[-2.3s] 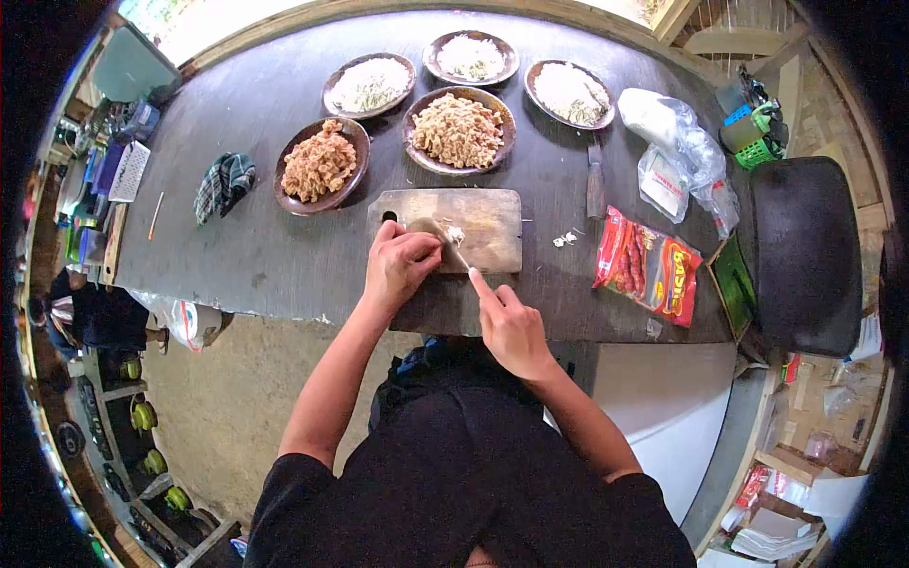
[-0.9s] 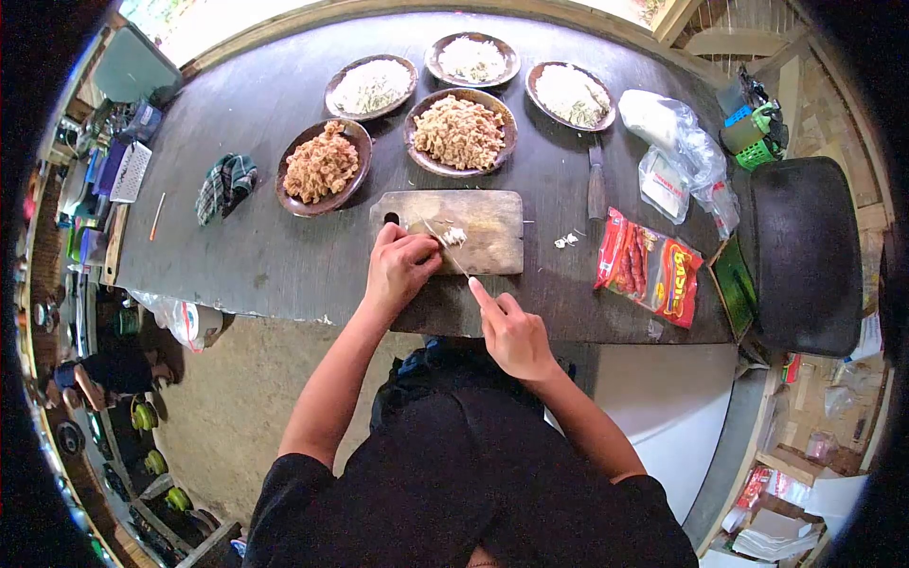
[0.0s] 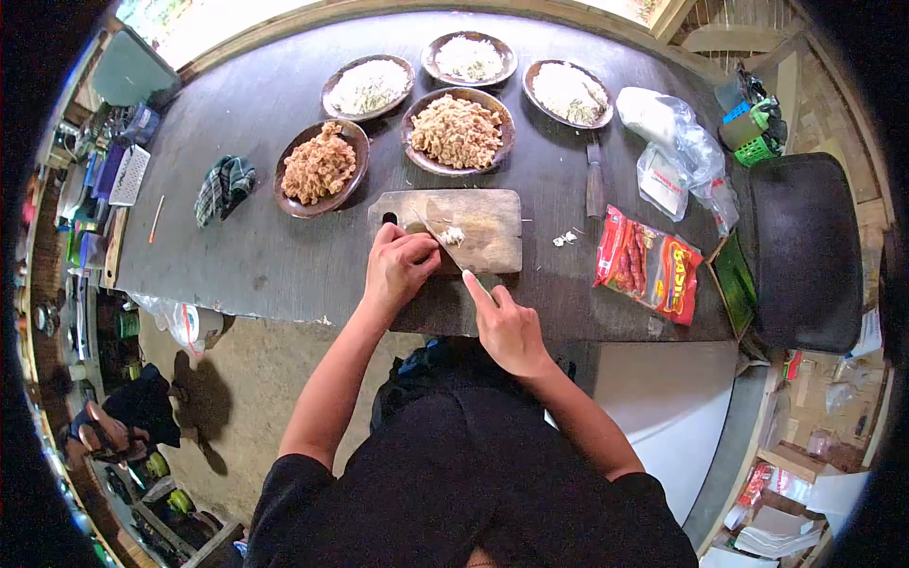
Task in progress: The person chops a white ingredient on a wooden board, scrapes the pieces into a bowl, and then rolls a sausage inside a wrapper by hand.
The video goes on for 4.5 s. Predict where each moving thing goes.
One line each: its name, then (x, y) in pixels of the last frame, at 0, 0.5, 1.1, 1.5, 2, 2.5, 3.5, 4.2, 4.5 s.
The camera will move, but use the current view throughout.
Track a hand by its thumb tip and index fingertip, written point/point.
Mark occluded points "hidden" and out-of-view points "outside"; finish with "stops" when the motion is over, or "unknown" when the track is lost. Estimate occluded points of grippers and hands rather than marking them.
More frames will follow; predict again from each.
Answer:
kitchen knife with pale handle: (454, 263) (453, 264) (453, 263) (457, 266) (457, 267) (455, 260) (475, 260) (459, 270) (453, 261)
right hand: (481, 310)/(468, 271) (481, 309)/(468, 273) (480, 309)/(466, 274) (480, 313)/(469, 275) (481, 314)/(470, 277) (479, 307)/(468, 268) (492, 305)/(487, 267) (480, 320)/(470, 281) (477, 308)/(467, 271)

